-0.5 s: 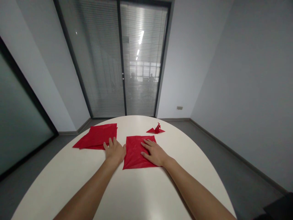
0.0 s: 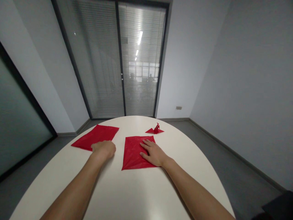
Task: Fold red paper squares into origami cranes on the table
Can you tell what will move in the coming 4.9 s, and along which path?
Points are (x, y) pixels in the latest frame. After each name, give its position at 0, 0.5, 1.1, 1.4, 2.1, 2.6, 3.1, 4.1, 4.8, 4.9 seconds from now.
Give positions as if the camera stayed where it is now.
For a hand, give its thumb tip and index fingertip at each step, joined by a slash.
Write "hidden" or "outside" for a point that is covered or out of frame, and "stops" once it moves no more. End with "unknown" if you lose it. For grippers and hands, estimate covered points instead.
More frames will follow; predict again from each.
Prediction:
red paper square: (139, 152) (139, 152) (141, 152) (140, 152) (140, 151) (139, 146) (139, 145) (138, 145) (138, 146) (138, 147)
left hand: (112, 145)/(110, 147) (118, 140)/(112, 137) (139, 152)/(140, 144) (139, 152)/(139, 144) (136, 152)/(138, 144) (137, 153)/(137, 150) (137, 158)/(139, 153) (130, 153)/(127, 154) (130, 149)/(129, 142) (130, 149)/(128, 141)
right hand: (140, 154)/(141, 143) (140, 156)/(140, 143) (144, 151)/(144, 141) (141, 151)/(141, 142) (141, 155)/(141, 143) (142, 163)/(139, 149) (145, 163)/(141, 149) (149, 145)/(148, 148) (151, 142)/(149, 140) (151, 142)/(150, 138)

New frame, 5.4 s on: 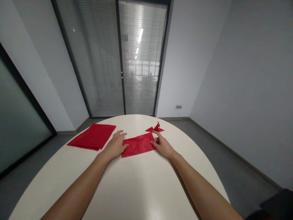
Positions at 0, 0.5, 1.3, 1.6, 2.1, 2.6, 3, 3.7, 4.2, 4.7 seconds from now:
red paper square: (138, 145) (142, 148) (139, 148) (142, 147) (144, 145) (144, 145) (144, 144) (145, 143) (144, 143) (140, 145)
left hand: (128, 144)/(127, 135) (139, 152)/(142, 144) (132, 148)/(132, 137) (139, 152)/(142, 144) (141, 153)/(142, 143) (141, 153)/(145, 145) (141, 153)/(144, 145) (141, 153)/(141, 142) (141, 153)/(137, 136) (135, 146)/(128, 131)
right hand: (152, 142)/(152, 132) (147, 144)/(145, 135) (139, 152)/(143, 140) (143, 150)/(144, 139) (146, 145)/(153, 136) (147, 144)/(152, 135) (149, 144)/(151, 132) (154, 139)/(153, 128) (149, 140)/(150, 128) (144, 149)/(142, 133)

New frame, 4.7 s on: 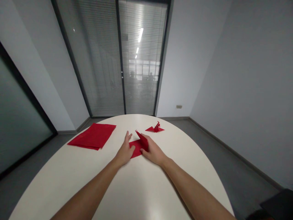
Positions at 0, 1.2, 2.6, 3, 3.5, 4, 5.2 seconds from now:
red paper square: (139, 145) (140, 154) (141, 148) (143, 147) stops
left hand: (134, 146)/(127, 131) (135, 142)/(135, 136) (137, 150)/(141, 141) (139, 151)/(142, 144) (138, 150)/(139, 142) (138, 150)/(138, 142) (140, 150)/(143, 149)
right hand: (143, 150)/(141, 133) (148, 151)/(137, 145) (142, 154)/(141, 141) (145, 150)/(144, 140) (148, 147)/(145, 140) (151, 152)/(147, 141) (150, 153)/(146, 145)

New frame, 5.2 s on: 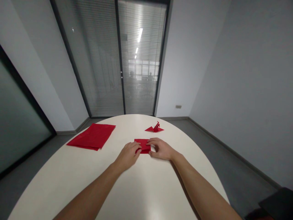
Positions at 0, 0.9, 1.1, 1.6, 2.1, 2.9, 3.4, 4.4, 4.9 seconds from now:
left hand: (140, 150)/(143, 149) (138, 147)/(139, 149) (136, 146)/(138, 146) (136, 147)/(140, 141) (138, 148)/(141, 145) (133, 142)/(137, 139) (130, 140)/(132, 138) (138, 150)/(145, 147) (141, 158)/(146, 147)
right hand: (150, 153)/(146, 145) (149, 144)/(146, 142) (149, 143)/(145, 140) (150, 145)/(145, 144) (150, 146)/(145, 142) (148, 140)/(148, 131) (150, 137)/(152, 132) (151, 142)/(151, 133) (151, 144)/(150, 133)

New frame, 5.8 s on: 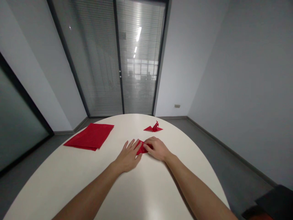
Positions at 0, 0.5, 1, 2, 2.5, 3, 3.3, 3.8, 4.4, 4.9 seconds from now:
red paper square: (142, 148) (139, 148) (140, 147) (139, 146) (140, 146) (139, 147) (139, 146) (140, 146) (140, 145) (140, 142)
left hand: (141, 154)/(142, 143) (139, 153)/(141, 141) (141, 153)/(140, 141) (139, 151)/(140, 141) (136, 150)/(140, 141) (137, 152)/(140, 140) (137, 151)/(139, 141) (137, 148)/(140, 140) (138, 149)/(142, 141) (133, 146)/(138, 140)
right hand: (144, 145)/(141, 146) (137, 149)/(138, 140) (141, 150)/(142, 141) (141, 147)/(139, 139) (142, 150)/(140, 139) (141, 148)/(139, 140) (142, 146)/(139, 140) (142, 151)/(138, 140) (146, 144)/(140, 139) (147, 143)/(142, 137)

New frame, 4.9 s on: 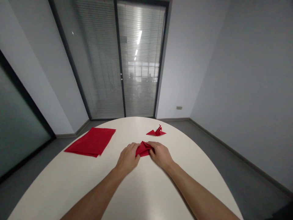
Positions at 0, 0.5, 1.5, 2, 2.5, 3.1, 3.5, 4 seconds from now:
left hand: (137, 154)/(141, 147) (137, 151)/(141, 142) (135, 145)/(136, 140) (137, 151)/(141, 144) (140, 156)/(145, 148) (138, 155)/(139, 145) (140, 156)/(145, 147) (139, 153)/(139, 145)
right hand: (152, 150)/(146, 142) (153, 147)/(148, 143) (148, 155)/(141, 144) (145, 157)/(140, 150) (148, 153)/(144, 147) (147, 156)/(146, 144) (149, 155)/(146, 145) (152, 157)/(149, 146)

